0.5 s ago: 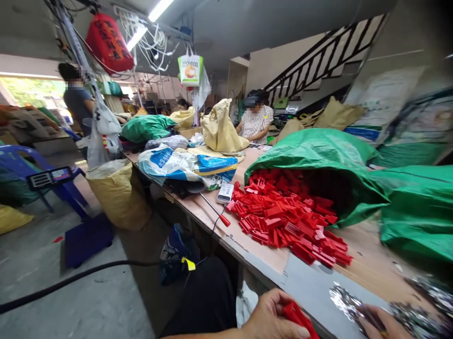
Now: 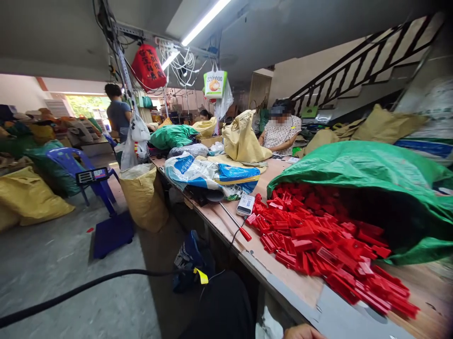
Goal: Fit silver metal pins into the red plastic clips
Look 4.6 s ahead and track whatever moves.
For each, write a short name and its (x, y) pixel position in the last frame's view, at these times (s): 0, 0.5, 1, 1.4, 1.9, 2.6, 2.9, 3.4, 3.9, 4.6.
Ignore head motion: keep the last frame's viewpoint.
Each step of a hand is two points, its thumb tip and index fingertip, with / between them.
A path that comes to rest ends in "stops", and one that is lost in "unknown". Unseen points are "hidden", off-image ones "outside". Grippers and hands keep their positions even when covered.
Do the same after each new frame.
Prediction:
red plastic clip: outside outside outside outside outside outside outside outside (341, 336) outside

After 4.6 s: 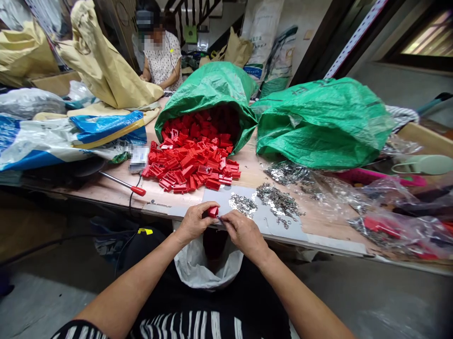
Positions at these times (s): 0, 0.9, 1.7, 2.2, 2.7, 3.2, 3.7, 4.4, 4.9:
red plastic clip: (212, 212) (215, 226) (212, 237) (213, 245) hidden hidden hidden hidden hidden
red plastic clip: hidden hidden hidden hidden (210, 185) (212, 188) (209, 263) (213, 259) (212, 258)
left hand: (218, 221)/(221, 206) (212, 219)/(210, 224) (206, 225)/(213, 228) (211, 233)/(209, 240) (212, 246)/(207, 231) (209, 244)/(207, 234) (211, 244)/(220, 247) (213, 246)/(217, 241) (214, 242)/(217, 240)
right hand: (224, 222)/(219, 221) (224, 234)/(217, 217) (222, 243)/(214, 229) (222, 239)/(214, 240) (222, 210)/(219, 203) (218, 192)/(217, 186) (222, 243)/(217, 243) (256, 203)/(256, 205) (255, 202)/(255, 204)

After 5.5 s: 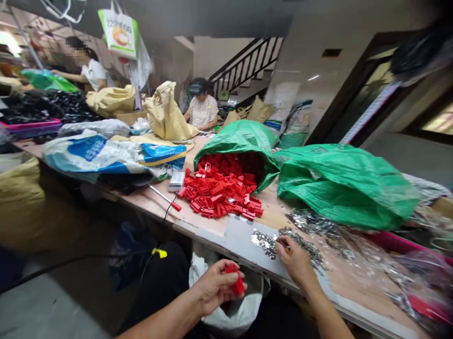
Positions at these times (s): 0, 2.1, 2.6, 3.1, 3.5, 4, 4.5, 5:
red plastic clip: (235, 280) (210, 272) (213, 272) (222, 283) (229, 289) (240, 284) (246, 273) (246, 271)
small yellow-handled screwdriver: hidden hidden hidden hidden (304, 318) outside (280, 302) (263, 285)
left hand: (239, 275)/(236, 268) (221, 270)/(219, 259) (224, 270)/(220, 259) (235, 282)/(228, 270) (239, 289)/(231, 279) (240, 282)/(234, 272) (246, 276)/(244, 255) (246, 275)/(246, 254)

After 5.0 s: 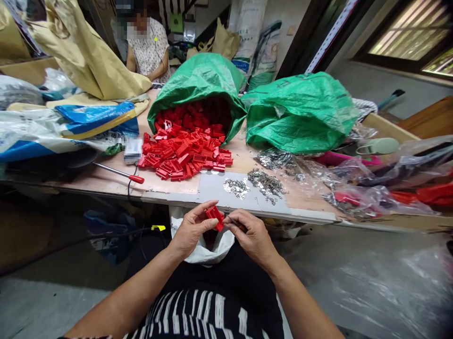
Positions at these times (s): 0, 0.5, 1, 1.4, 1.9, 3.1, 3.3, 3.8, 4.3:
small yellow-handled screwdriver: (234, 222) (257, 206) (285, 204) (283, 204) hidden (233, 212) (232, 213) (238, 211) (237, 213)
left hand: (218, 220)/(218, 202) (212, 223)/(211, 207) (212, 216)/(209, 203) (214, 215)/(211, 204) (214, 214)/(211, 205) (224, 220)/(221, 206) (225, 221)/(222, 206) (227, 223)/(223, 207) (227, 226)/(225, 211)
right hand: (227, 223)/(225, 224) (248, 205)/(246, 206) (277, 201)/(273, 200) (277, 204)/(274, 202) (279, 203)/(275, 201) (230, 215)/(224, 216) (229, 216)/(223, 215) (229, 213)/(233, 216) (226, 217)/(233, 217)

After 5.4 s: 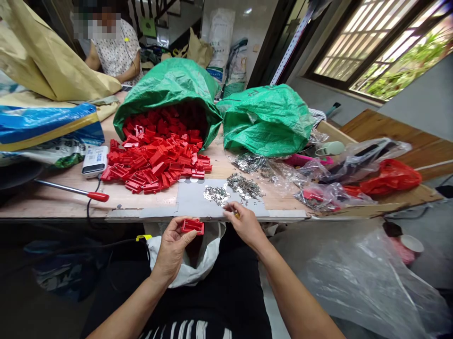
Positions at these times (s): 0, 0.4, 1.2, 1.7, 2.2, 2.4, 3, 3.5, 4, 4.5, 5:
red plastic clip: (193, 227) (194, 228) (193, 219) (197, 221) (188, 208) (189, 208) (188, 209) (189, 212) (193, 225) (192, 229) hidden
small yellow-handled screwdriver: (234, 211) (228, 213) (213, 217) (214, 220) (208, 213) (204, 214) (200, 214) hidden hidden hidden (214, 195)
left hand: (196, 230)/(191, 219) (198, 232)/(193, 220) (195, 220)/(193, 204) (199, 223)/(198, 207) (195, 213)/(194, 201) (194, 214)/(195, 200) (195, 214)/(195, 201) (195, 217)/(195, 206) (189, 217)/(187, 220) (187, 219)/(194, 221) (194, 235)/(190, 227)
right hand: (223, 213)/(222, 211) (223, 204)/(222, 204) (205, 221)/(205, 224) (207, 226)/(207, 222) (206, 215)/(200, 211) (205, 215)/(198, 213) (204, 215)/(197, 214) (202, 217)/(197, 214) (205, 233)/(197, 214) (205, 232)/(196, 222) (205, 194)/(203, 191)

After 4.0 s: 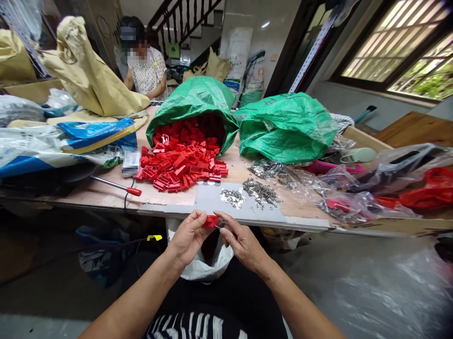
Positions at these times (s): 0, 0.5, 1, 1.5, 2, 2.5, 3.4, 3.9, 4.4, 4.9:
red plastic clip: hidden hidden (214, 177) (215, 178) (204, 207) (215, 225) (215, 231) (214, 233) (216, 237) (217, 239)
small yellow-handled screwdriver: hidden hidden (230, 197) (225, 201) (220, 206) (274, 209) (244, 218) (232, 227) (230, 228) (235, 225)
left hand: (208, 213)/(206, 216) (205, 216)/(211, 218) (211, 233)/(207, 226) (208, 233)/(207, 230) (205, 219)/(203, 211) (217, 231)/(213, 219) (211, 219)/(218, 214) (211, 220)/(217, 227) (215, 223)/(219, 230) (217, 224)/(220, 230)
right hand: (222, 229)/(215, 212) (222, 228)/(213, 219) (222, 196)/(220, 193) (219, 181)/(219, 177) (211, 211)/(213, 210) (265, 206)/(263, 204) (234, 218)/(234, 220) (226, 227)/(224, 229) (226, 231)/(222, 234) (225, 230)/(229, 231)

